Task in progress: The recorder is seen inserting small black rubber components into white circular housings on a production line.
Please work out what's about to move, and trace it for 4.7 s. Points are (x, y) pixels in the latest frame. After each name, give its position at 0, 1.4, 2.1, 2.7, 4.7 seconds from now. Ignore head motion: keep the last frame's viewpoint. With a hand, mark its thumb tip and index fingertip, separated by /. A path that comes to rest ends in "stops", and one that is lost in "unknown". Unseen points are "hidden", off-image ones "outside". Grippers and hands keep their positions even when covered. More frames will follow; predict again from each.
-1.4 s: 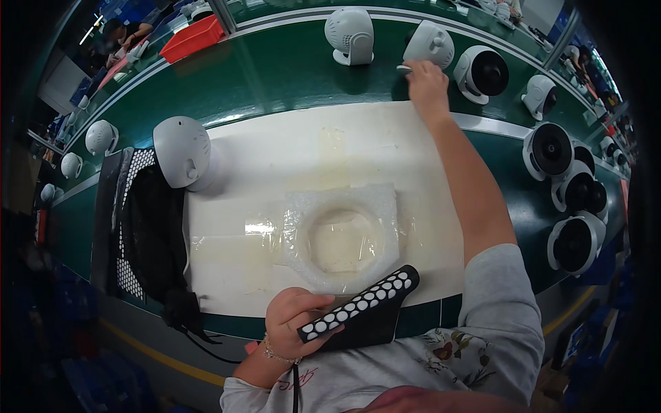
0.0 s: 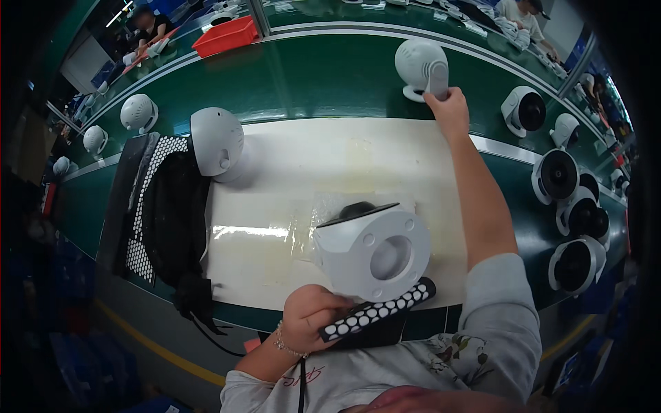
black sheet of rubber pads: (377, 315) (362, 325) (369, 328) (372, 328) (373, 317)
small white desk fan: (421, 68) (460, 128) stops
left hand: (353, 322)/(344, 314) (338, 327)/(328, 323) (353, 326)/(341, 320) (357, 323)/(349, 318) (361, 308)/(353, 297)
right hand: (429, 93)/(448, 92) (418, 314)/(422, 309) (397, 320)/(418, 316) (398, 312)/(403, 311) (397, 270)/(392, 255)

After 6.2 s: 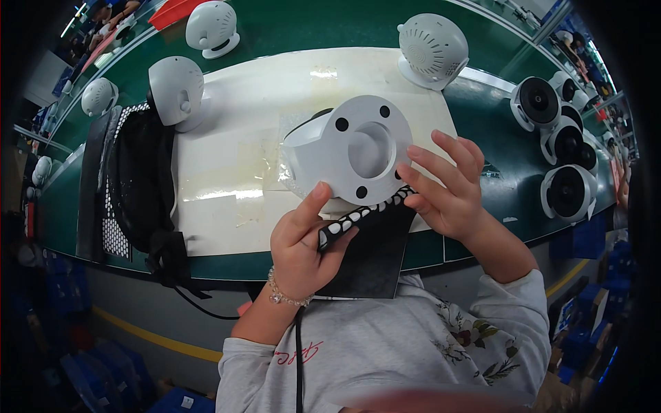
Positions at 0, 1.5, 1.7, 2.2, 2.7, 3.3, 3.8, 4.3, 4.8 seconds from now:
black sheet of rubber pads: (367, 243) (302, 252) (303, 245) (291, 262) (321, 255) (321, 246) (333, 246) (331, 244) (366, 239)
small white desk fan: (349, 155) (392, 12) stops
small white desk fan: (212, 28) (269, 15) (276, 7) (317, 97) (344, 145) stops
left hand: (344, 232)/(333, 226) (281, 274)/(270, 256) (282, 263)/(271, 247) (270, 273)/(259, 261) (291, 258)/(268, 232) (298, 253)/(279, 248) (309, 249)/(293, 250) (319, 247)/(301, 248) (342, 239)/(332, 226)
right hand: (410, 196)/(408, 167) (274, 59)/(277, 53) (257, 49)/(260, 31) (363, 47)/(353, 22) (376, 246)/(372, 200) (388, 216)/(389, 197) (379, 216)/(378, 192) (369, 250)/(356, 266) (378, 102)/(366, 33)

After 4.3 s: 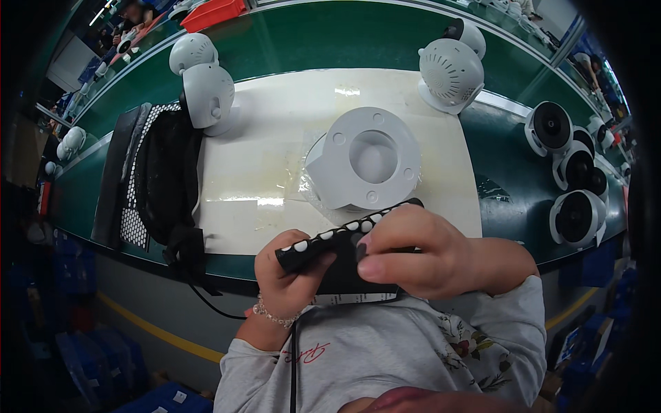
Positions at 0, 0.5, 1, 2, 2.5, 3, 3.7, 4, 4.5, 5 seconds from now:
black sheet of rubber pads: (343, 253) (376, 251) (377, 252) (373, 257) (370, 259) (374, 258) (378, 249) (376, 248) (378, 257) (355, 263)
small white desk fan: (364, 162) (362, 164) (363, 166) (361, 170) (358, 168) (365, 167) (365, 166) (364, 166) (365, 174) (289, 61)
left hand: (332, 255)/(315, 254) (354, 250)/(346, 237) (352, 251)/(348, 238) (353, 252)/(353, 238) (354, 248)/(351, 232) (355, 249)/(349, 233) (350, 244)/(346, 231) (350, 244)/(339, 202) (351, 256)/(348, 244) (326, 272)/(325, 258)
right hand: (377, 260)/(363, 268) (395, 126)/(387, 60) (407, 134)/(399, 67) (397, 201)/(398, 175) (389, 203)/(388, 202) (390, 237)/(385, 217) (416, 188)/(418, 182) (417, 194)/(420, 178) (384, 152)/(378, 126) (291, 53)/(300, 45)

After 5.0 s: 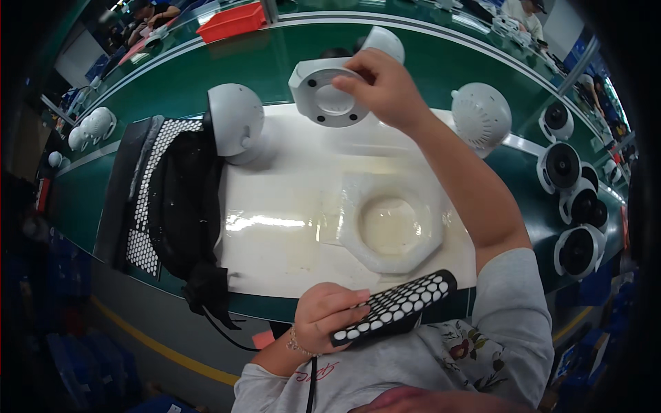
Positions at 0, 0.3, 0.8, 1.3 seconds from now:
black sheet of rubber pads: (395, 310) (367, 310) (355, 302) (357, 316)
small white desk fan: (330, 91) (313, 49) (332, 54) (332, 54)
small white desk fan: (382, 44) (382, 44) (401, 58) (417, 142)
left hand: (363, 317)/(367, 307) (339, 314)/(337, 306) (338, 311)/(326, 302) (338, 318)/(326, 311)
right hand: (337, 84)/(346, 76) (318, 84)/(317, 81) (368, 92)/(386, 75) (443, 102)/(433, 88)

